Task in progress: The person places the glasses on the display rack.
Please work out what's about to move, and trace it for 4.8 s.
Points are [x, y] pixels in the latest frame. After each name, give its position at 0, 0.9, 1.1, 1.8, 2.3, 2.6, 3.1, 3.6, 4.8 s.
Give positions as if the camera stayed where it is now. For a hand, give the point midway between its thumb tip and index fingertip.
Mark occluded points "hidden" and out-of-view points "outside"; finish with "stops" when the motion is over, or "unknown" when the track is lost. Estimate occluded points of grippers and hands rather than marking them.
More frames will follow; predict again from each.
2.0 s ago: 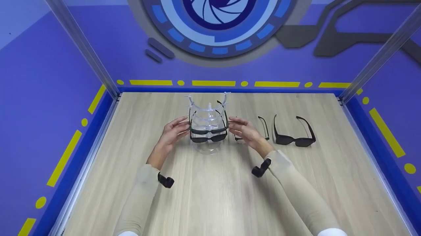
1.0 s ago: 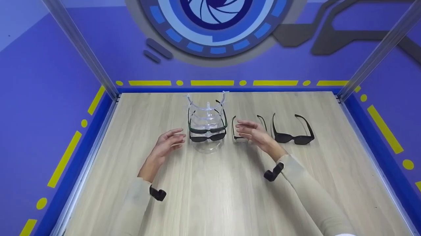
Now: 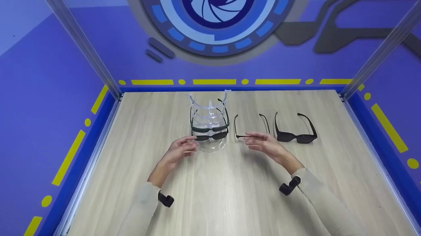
left hand: [198, 144] [213, 152] [217, 152] [231, 150] [235, 146] [238, 144] [239, 144] [240, 143] [238, 147]
right hand: [250, 140] [264, 146] [268, 147] [278, 148] [279, 146] [277, 143] [274, 143] [273, 143] [272, 149]

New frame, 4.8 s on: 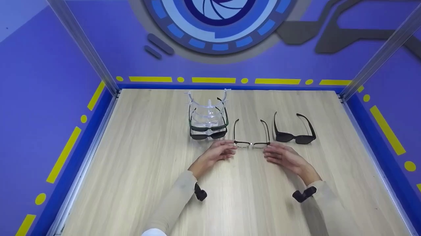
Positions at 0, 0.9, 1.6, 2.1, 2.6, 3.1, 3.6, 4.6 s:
thin-framed clear-lens eyeglasses: [251, 144] [252, 151] [252, 150] [252, 151] [252, 155] [253, 157] [254, 155] [258, 154]

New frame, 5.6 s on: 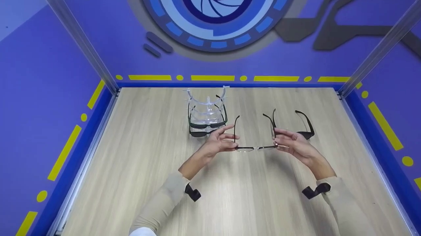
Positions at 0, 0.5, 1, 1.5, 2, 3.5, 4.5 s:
thin-framed clear-lens eyeglasses: [256, 148] [251, 144] [248, 144] [242, 145] [236, 146] [223, 141] [215, 131]
left hand: [237, 138] [231, 133] [226, 134] [221, 134] [214, 135] [201, 132] [194, 124]
right hand: [277, 137] [274, 134] [270, 133] [265, 133] [258, 135] [245, 128] [238, 119]

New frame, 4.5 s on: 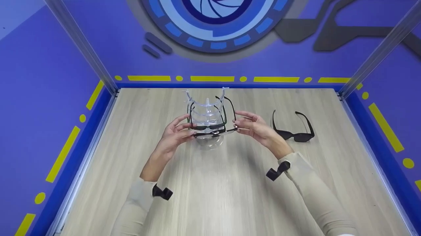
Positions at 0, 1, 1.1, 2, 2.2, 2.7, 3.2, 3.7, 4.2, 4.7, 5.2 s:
thin-framed clear-lens eyeglasses: [214, 132] [212, 126] [212, 126] [210, 119] stops
left hand: [194, 126] [192, 120] [192, 119] [191, 114] [191, 113] [190, 112] [189, 113] [190, 112] [189, 113] [186, 115] [184, 124]
right hand: [238, 120] [235, 115] [235, 114] [232, 110] [232, 109] [231, 110] [230, 111] [230, 111] [230, 111] [234, 112] [240, 119]

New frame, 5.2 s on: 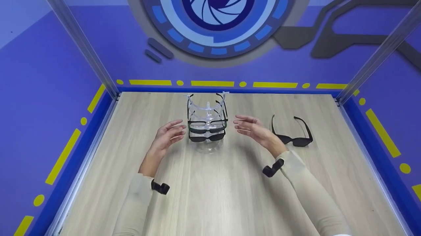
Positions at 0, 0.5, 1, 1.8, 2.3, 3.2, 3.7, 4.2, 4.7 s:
left hand: [184, 127] [187, 135] [193, 143] [208, 150] [221, 150] [240, 147] [249, 143] [258, 141] [266, 138]
right hand: [239, 123] [245, 130] [251, 138] [271, 141] [292, 142] [317, 148] [321, 146] [320, 142] [319, 140]

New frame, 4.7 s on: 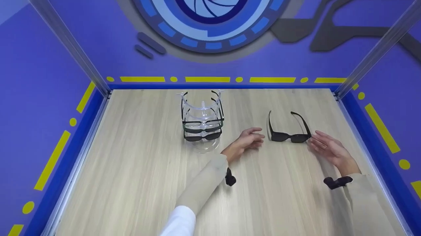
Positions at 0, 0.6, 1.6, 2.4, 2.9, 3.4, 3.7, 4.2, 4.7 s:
thick-framed black sunglasses: [290, 136] [290, 137] [290, 140] [288, 144] [286, 147] [283, 148] [282, 150] [280, 151] [280, 154]
right hand: [318, 137] [311, 135] [311, 139] [310, 142] [309, 145] [307, 145] [306, 146] [304, 147] [303, 148]

